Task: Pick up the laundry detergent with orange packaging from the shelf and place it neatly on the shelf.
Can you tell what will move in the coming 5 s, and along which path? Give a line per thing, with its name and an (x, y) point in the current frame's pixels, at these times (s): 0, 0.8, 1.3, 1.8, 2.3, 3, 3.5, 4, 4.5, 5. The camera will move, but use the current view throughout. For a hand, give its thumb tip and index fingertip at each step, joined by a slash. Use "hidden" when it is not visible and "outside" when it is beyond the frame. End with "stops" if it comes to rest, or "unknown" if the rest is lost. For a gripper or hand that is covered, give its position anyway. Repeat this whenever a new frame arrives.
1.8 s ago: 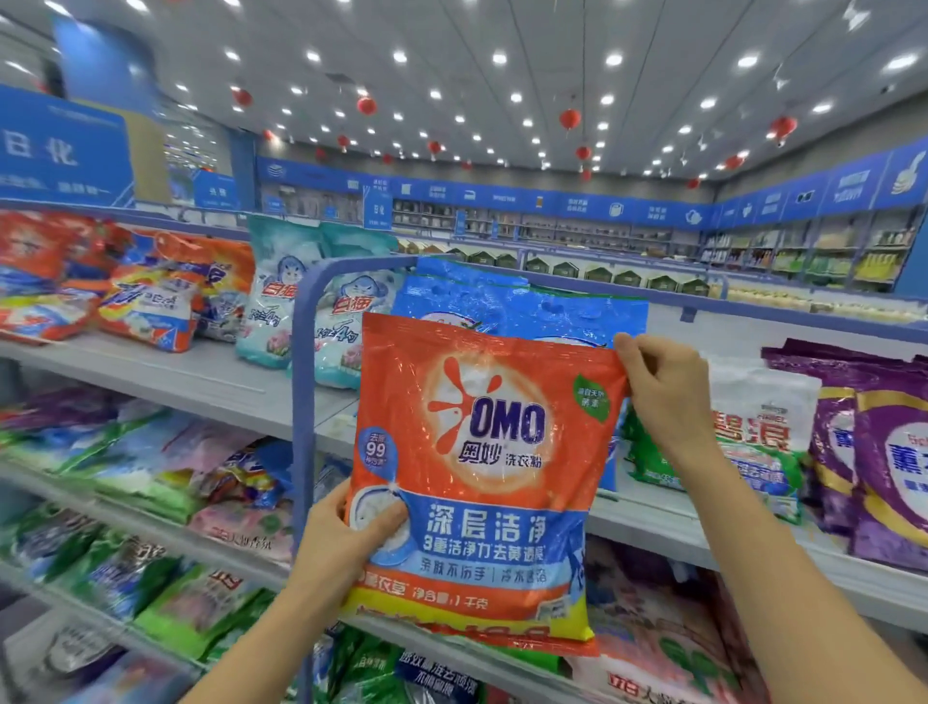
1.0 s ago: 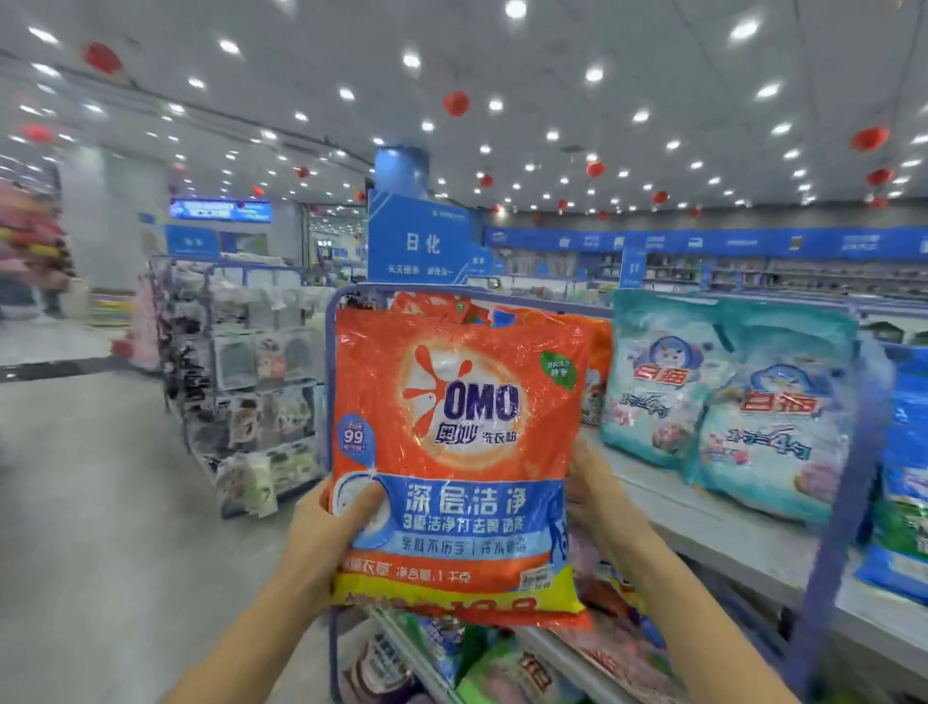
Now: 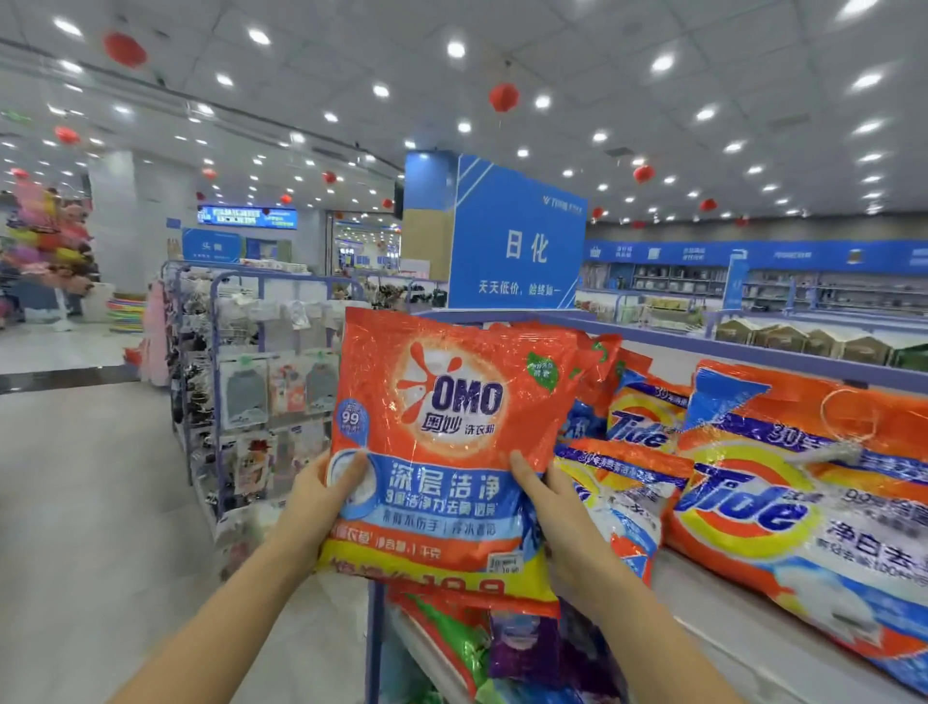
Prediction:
orange OMO detergent bag: (442, 453) (528, 404) (526, 424) (495, 408) (483, 414) stops
small orange Tide detergent bag: (616, 508) (616, 508) (616, 508) (602, 519) (617, 453) (640, 455) stops
large orange Tide detergent bag: (805, 515) (805, 515) (805, 515) (805, 515) (805, 515) (805, 515) (789, 499) (820, 517) outside outside
left hand: (370, 448)/(370, 453) (442, 365)/(445, 364) (441, 375)/(441, 377) (470, 439)/(486, 412) (564, 452)/(568, 406) (640, 491)/(631, 412) (675, 519)/(710, 462) (728, 545)/(746, 484) (805, 558)/(790, 462) (813, 556)/(805, 535)
right hand: (501, 440)/(509, 447) (497, 373)/(526, 391) (511, 405)/(532, 402) (609, 445)/(630, 455) (634, 375)/(639, 395) (647, 373)/(661, 392) (760, 494)/(816, 459) (922, 534)/(920, 546) outside outside

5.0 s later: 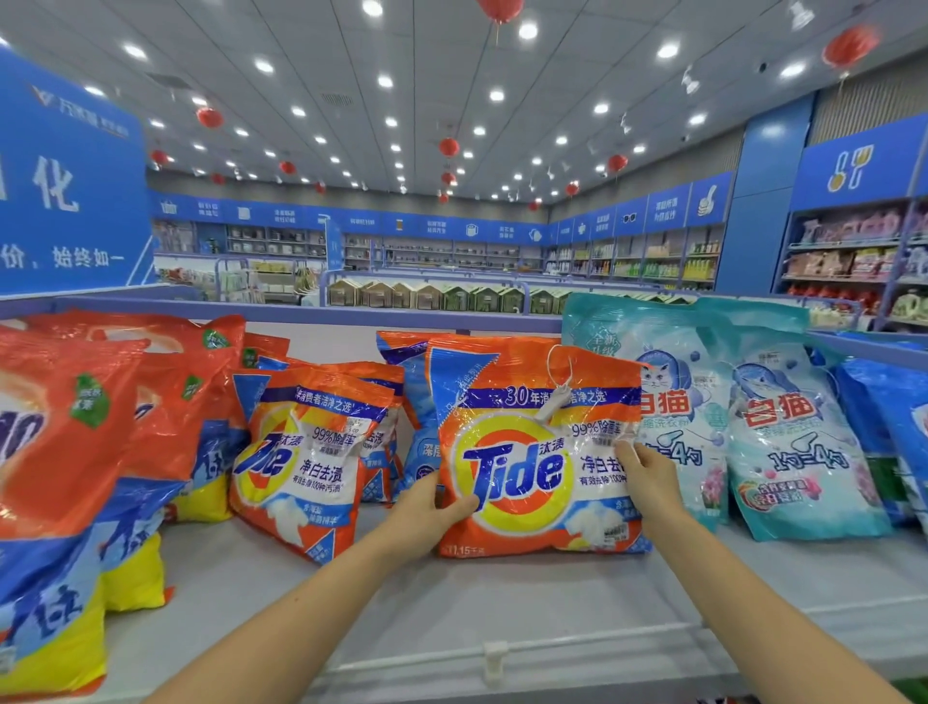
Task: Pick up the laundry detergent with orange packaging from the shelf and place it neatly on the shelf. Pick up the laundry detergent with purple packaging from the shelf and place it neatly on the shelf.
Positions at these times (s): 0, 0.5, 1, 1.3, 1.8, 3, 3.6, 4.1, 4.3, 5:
orange OMO detergent bag: (32, 515) (32, 515) (32, 515) (32, 515) (32, 515) (34, 489) (20, 488) outside stops
small orange Tide detergent bag: (304, 459) (304, 459) (319, 461) (331, 455) (333, 454) (299, 452) stops
large orange Tide detergent bag: (536, 450) (511, 451) (483, 453) stops
left hand: (479, 493)/(464, 474) (452, 490)/(435, 469) (281, 457)/(266, 440) (271, 455)/(234, 440) (307, 490)/(267, 463) outside outside outside outside outside
right hand: (618, 439)/(606, 461) (612, 420)/(626, 414) (319, 479)/(354, 457) (336, 475)/(369, 440) (386, 381)/(383, 392) (69, 354)/(95, 387) (90, 360)/(154, 334) outside outside outside

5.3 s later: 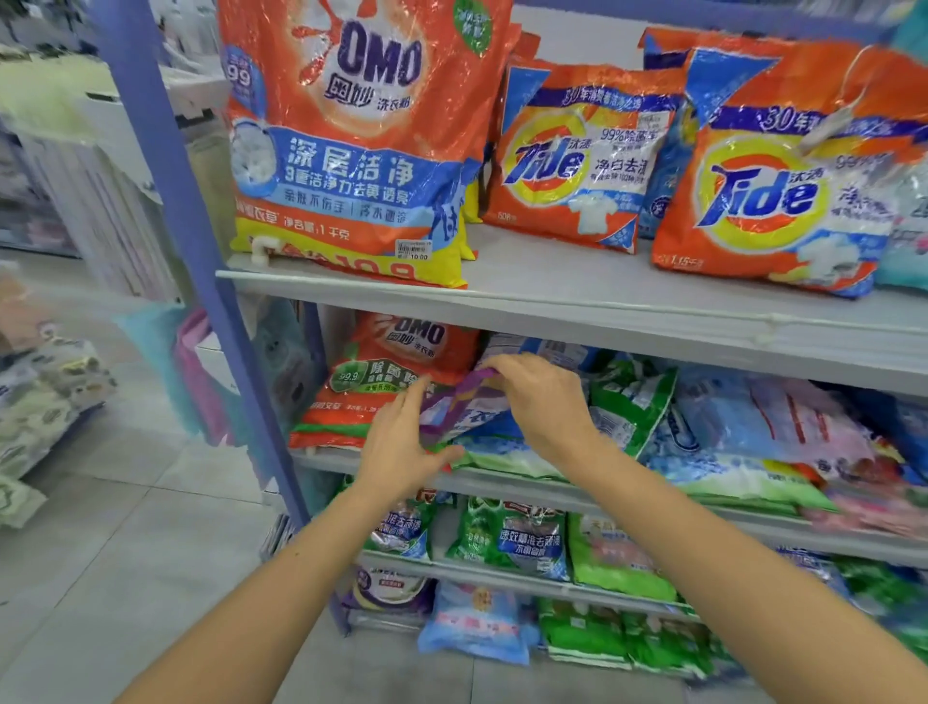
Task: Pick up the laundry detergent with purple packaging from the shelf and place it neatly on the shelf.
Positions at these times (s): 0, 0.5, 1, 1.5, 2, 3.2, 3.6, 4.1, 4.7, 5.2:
purple Eichimoo detergent bag: (464, 406) (589, 365) (584, 256) (643, 300) outside outside outside outside outside outside
left hand: (466, 441)/(429, 374) (530, 420)/(533, 380) (518, 296)/(519, 274) (576, 321)/(576, 315) outside outside outside outside outside outside
right hand: (492, 385)/(486, 370) (564, 165)/(571, 195) outside outside/(897, 120) outside unknown

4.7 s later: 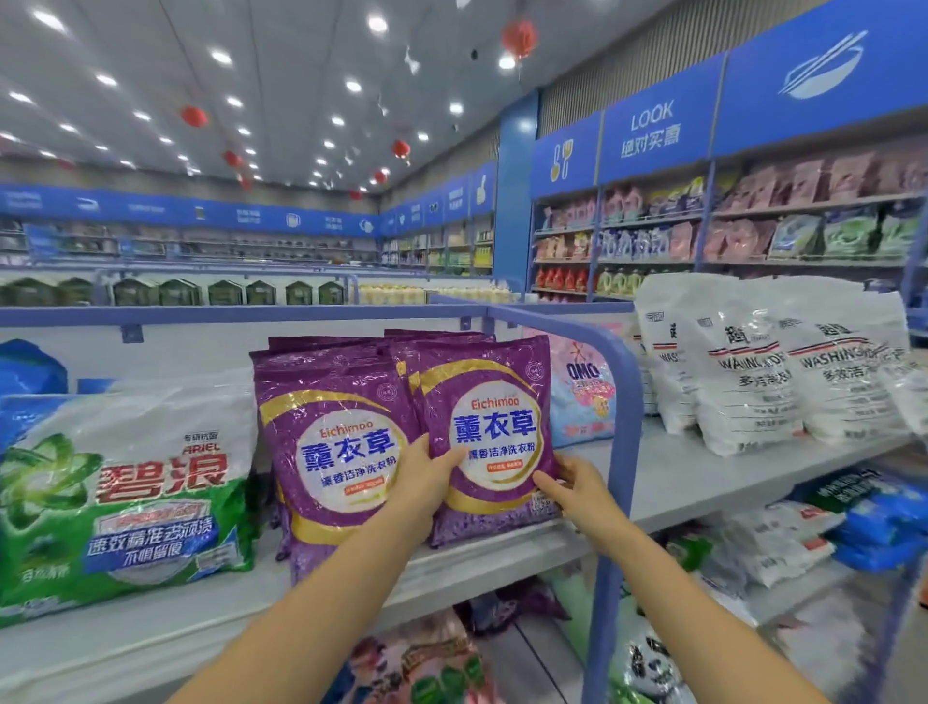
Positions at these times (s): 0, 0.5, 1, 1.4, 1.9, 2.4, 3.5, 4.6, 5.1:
purple Eichimoo detergent bag: (515, 602) (515, 602) (515, 602) (516, 594) (496, 588) (516, 631) (535, 508) (346, 401) (369, 451)
left hand: (463, 447)/(459, 433) (457, 432)/(427, 408) (420, 550)/(392, 530) (381, 600)/(345, 565) (382, 600)/(345, 555) (379, 605)/(344, 566) (562, 701)/(526, 628) (352, 504)/(328, 473) (361, 550)/(327, 545)
right hand: (532, 473)/(527, 457) (539, 465)/(556, 418) (549, 601)/(536, 594) (527, 636)/(510, 609) (509, 598)/(501, 595) (532, 599)/(530, 599) (585, 436)/(554, 373) (414, 485)/(424, 447) (414, 540)/(438, 507)

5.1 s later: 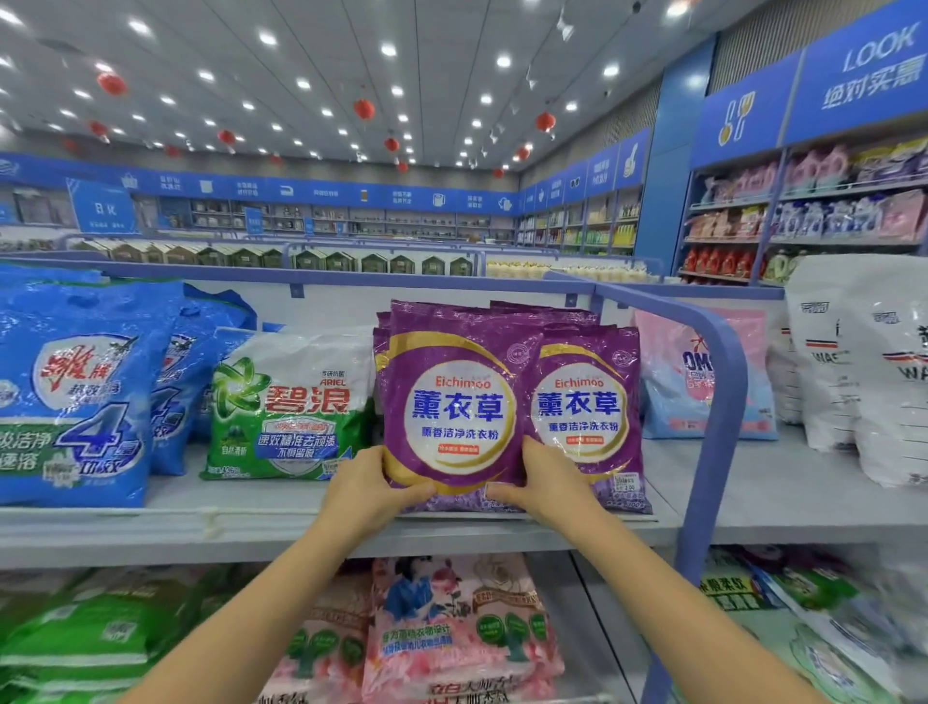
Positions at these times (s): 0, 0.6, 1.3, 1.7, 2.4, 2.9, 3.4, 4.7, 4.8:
purple Eichimoo detergent bag: (460, 406) (442, 412) stops
purple Eichimoo detergent bag: hidden hidden hidden hidden (791, 556) (791, 556) (768, 545) outside outside
left hand: (437, 483)/(410, 472) (419, 484)/(397, 464) (414, 473)/(374, 428) (485, 475)/(473, 425) (773, 589)/(771, 531) (794, 557)/(769, 507) (770, 543)/(768, 502) (792, 590)/(777, 517) (811, 594)/(782, 519)
right hand: (484, 486)/(510, 463) (472, 480)/(490, 458) (474, 466)/(503, 408) (521, 457)/(529, 419) (877, 612)/(876, 616) (847, 585)/(848, 573) (808, 572)/(814, 569) outside outside

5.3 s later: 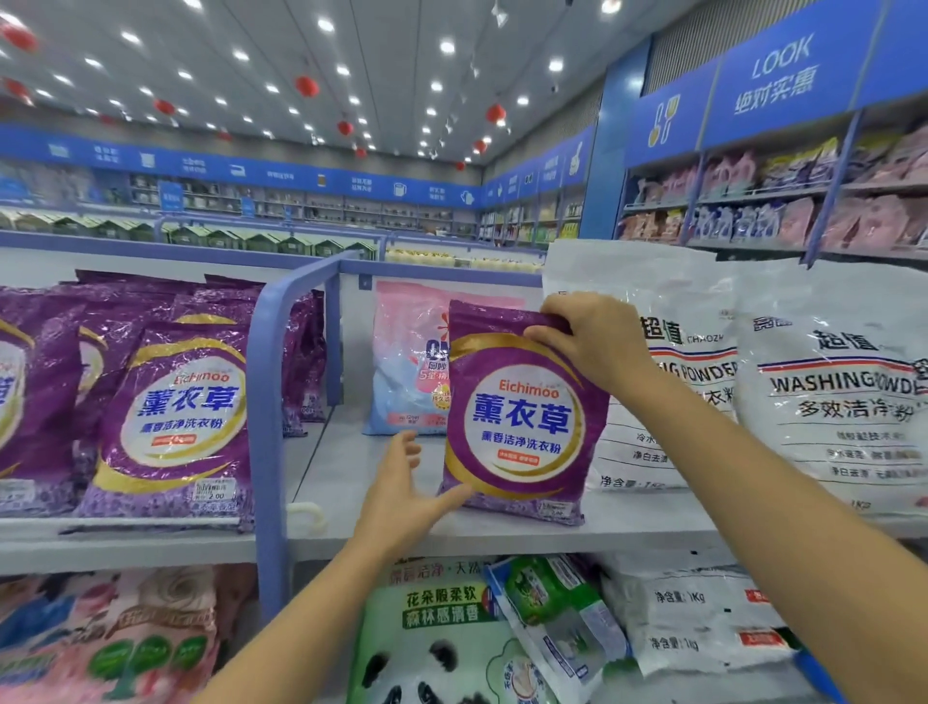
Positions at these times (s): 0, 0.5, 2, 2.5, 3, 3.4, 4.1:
purple Eichimoo detergent bag: (522, 414) (527, 421) outside outside outside outside (50, 408)
left hand: (481, 484)/(436, 428) (512, 502)/(496, 453) outside outside outside outside (398, 698)/(414, 613)
right hand: (521, 321)/(546, 315) (591, 332)/(622, 300) outside/(14, 399) outside/(31, 400) outside/(70, 429) outside/(59, 401) outside/(518, 670)

